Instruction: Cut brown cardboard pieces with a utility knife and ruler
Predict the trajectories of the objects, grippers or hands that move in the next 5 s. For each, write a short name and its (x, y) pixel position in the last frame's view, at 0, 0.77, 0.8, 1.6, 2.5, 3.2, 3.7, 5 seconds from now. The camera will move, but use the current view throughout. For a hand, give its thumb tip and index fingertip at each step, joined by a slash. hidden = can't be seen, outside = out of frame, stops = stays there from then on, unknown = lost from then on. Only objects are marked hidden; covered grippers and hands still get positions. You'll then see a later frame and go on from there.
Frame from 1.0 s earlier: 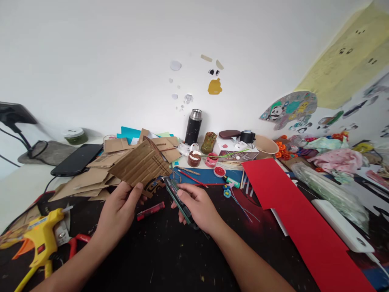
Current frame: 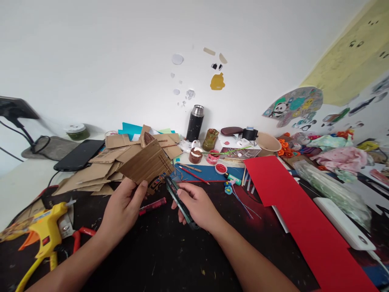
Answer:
brown cardboard piece with black print and a slot: (147, 165) (148, 165) (148, 165) (145, 163) (156, 176) (161, 182) (164, 182) (159, 176)
green and black utility knife: (181, 203) (180, 204) (180, 204) (181, 204) (184, 194) (180, 199) (178, 201) (196, 190)
left hand: (148, 181)/(146, 190) (149, 181)/(146, 191) (149, 181)/(146, 191) (150, 178)/(145, 190) (158, 184)/(157, 185) (160, 187)/(163, 188) (161, 187)/(164, 190) (153, 181)/(155, 182)
right hand: (173, 188)/(168, 192) (172, 190)/(168, 195) (172, 190)/(168, 195) (172, 189)/(170, 194) (174, 196)/(173, 193) (173, 202)/(173, 201) (171, 206)/(172, 204) (183, 182)/(188, 187)

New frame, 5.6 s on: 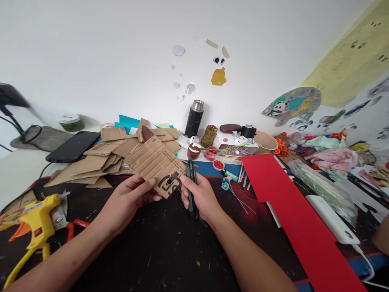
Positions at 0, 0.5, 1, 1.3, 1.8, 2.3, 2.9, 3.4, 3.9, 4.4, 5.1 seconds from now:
brown cardboard piece with black print and a slot: (156, 165) (159, 178) (158, 168) (161, 176) (160, 176) (160, 177) (145, 162) (144, 164) (143, 163) (151, 168) (154, 171)
green and black utility knife: (192, 186) (193, 182) (194, 180) (194, 183) (193, 185) (193, 185) (192, 190) (187, 193) (185, 197) stops
left hand: (159, 179)/(155, 182) (154, 175)/(150, 172) (152, 173)/(144, 183) (153, 185)/(146, 195) (156, 185)/(152, 196) (162, 185)/(156, 198) (149, 171)/(151, 184) (149, 170)/(150, 182) (148, 172)/(149, 179) (155, 176)/(153, 180) (156, 179)/(156, 179)
right hand: (181, 175)/(186, 181) (180, 176)/(188, 182) (182, 174)/(186, 179) (181, 173)/(185, 178) (179, 176)/(184, 179) (179, 176)/(184, 177) (182, 172)/(182, 176) (179, 174)/(173, 176) (177, 177)/(167, 184) (177, 176)/(171, 186) (178, 177)/(171, 187)

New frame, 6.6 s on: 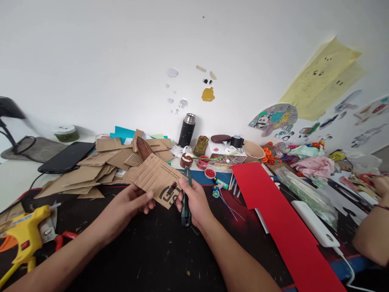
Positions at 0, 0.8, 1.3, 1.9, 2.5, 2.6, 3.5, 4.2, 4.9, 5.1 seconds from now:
green and black utility knife: (187, 197) (181, 197) (180, 194) (179, 193) (182, 193) (181, 192) (179, 196) (177, 196) (180, 194) (181, 193)
left hand: (156, 189)/(151, 193) (152, 185)/(151, 187) (164, 199)/(154, 198) (159, 193)/(152, 195) (157, 193)/(153, 192) (159, 194)/(153, 191) (153, 191)/(150, 192) (157, 195)/(151, 191) (157, 194)/(152, 190) (161, 197)/(155, 184)
right hand: (180, 176)/(180, 186) (173, 182)/(174, 189) (168, 186)/(174, 193) (165, 191)/(171, 197) (168, 187)/(174, 193) (166, 189)/(173, 194) (164, 193)/(169, 197) (163, 196)/(168, 197) (165, 192)/(172, 196) (166, 192)/(172, 196)

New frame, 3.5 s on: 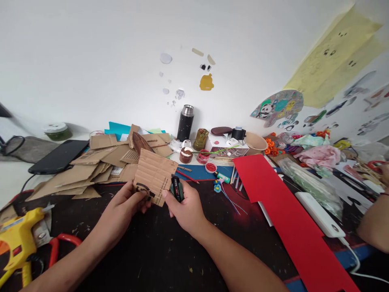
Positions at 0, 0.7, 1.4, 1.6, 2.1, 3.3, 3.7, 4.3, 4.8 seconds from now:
left hand: (150, 189)/(147, 189) (154, 192)/(148, 188) (154, 191)/(149, 187) (159, 194)/(152, 181) (157, 193)/(150, 192) (159, 199)/(157, 194) (158, 196)/(155, 197) (157, 196)/(156, 194) (155, 194)/(154, 192)
right hand: (162, 190)/(168, 193) (160, 192)/(166, 194) (163, 189)/(171, 193) (164, 188)/(171, 193) (164, 187)/(172, 192) (169, 181)/(176, 188) (167, 182)/(175, 188) (167, 182)/(175, 188) (165, 184)/(173, 190)

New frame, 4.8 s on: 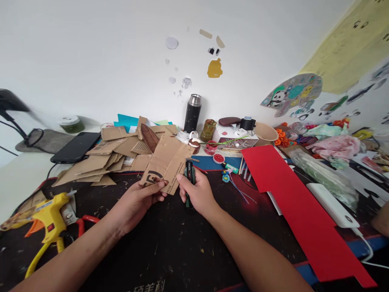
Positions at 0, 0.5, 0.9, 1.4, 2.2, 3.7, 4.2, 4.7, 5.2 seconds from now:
left hand: (167, 183)/(166, 182) (167, 182)/(166, 182) (168, 183)/(166, 181) (170, 184)/(163, 183) (169, 184)/(161, 184) (165, 180)/(160, 181) (162, 176)/(161, 175) (170, 181)/(162, 181) (163, 177)/(159, 180)
right hand: (176, 174)/(184, 180) (175, 175)/(183, 181) (175, 174)/(183, 181) (173, 176)/(181, 180) (172, 178)/(178, 181) (174, 178)/(181, 184) (174, 177)/(182, 182) (173, 180)/(179, 186) (172, 181)/(178, 188)

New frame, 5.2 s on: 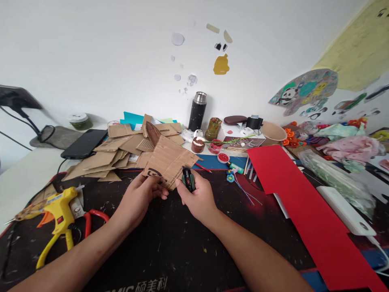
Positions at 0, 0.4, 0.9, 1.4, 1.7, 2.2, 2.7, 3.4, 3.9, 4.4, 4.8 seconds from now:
brown cardboard piece with black print and a slot: (170, 163) (169, 163) (170, 163) (171, 162) (171, 162) (171, 162) (177, 159) (168, 154) (162, 152) (160, 153) (169, 159)
left hand: (167, 175)/(163, 177) (171, 178)/(165, 179) (172, 177)/(166, 179) (168, 176)/(165, 177) (172, 179)/(168, 178) (169, 177)/(167, 179) (159, 167)/(161, 169) (163, 172)/(157, 174) (168, 176)/(163, 180) (168, 174)/(162, 181) (176, 182)/(170, 184)
right hand: (176, 180)/(182, 187) (175, 181)/(180, 186) (176, 180)/(182, 185) (177, 179)/(182, 184) (177, 178)/(183, 183) (176, 179)/(182, 184) (181, 174)/(188, 179) (178, 173)/(185, 179) (179, 173)/(185, 176) (179, 177)/(182, 177) (175, 181)/(176, 176)

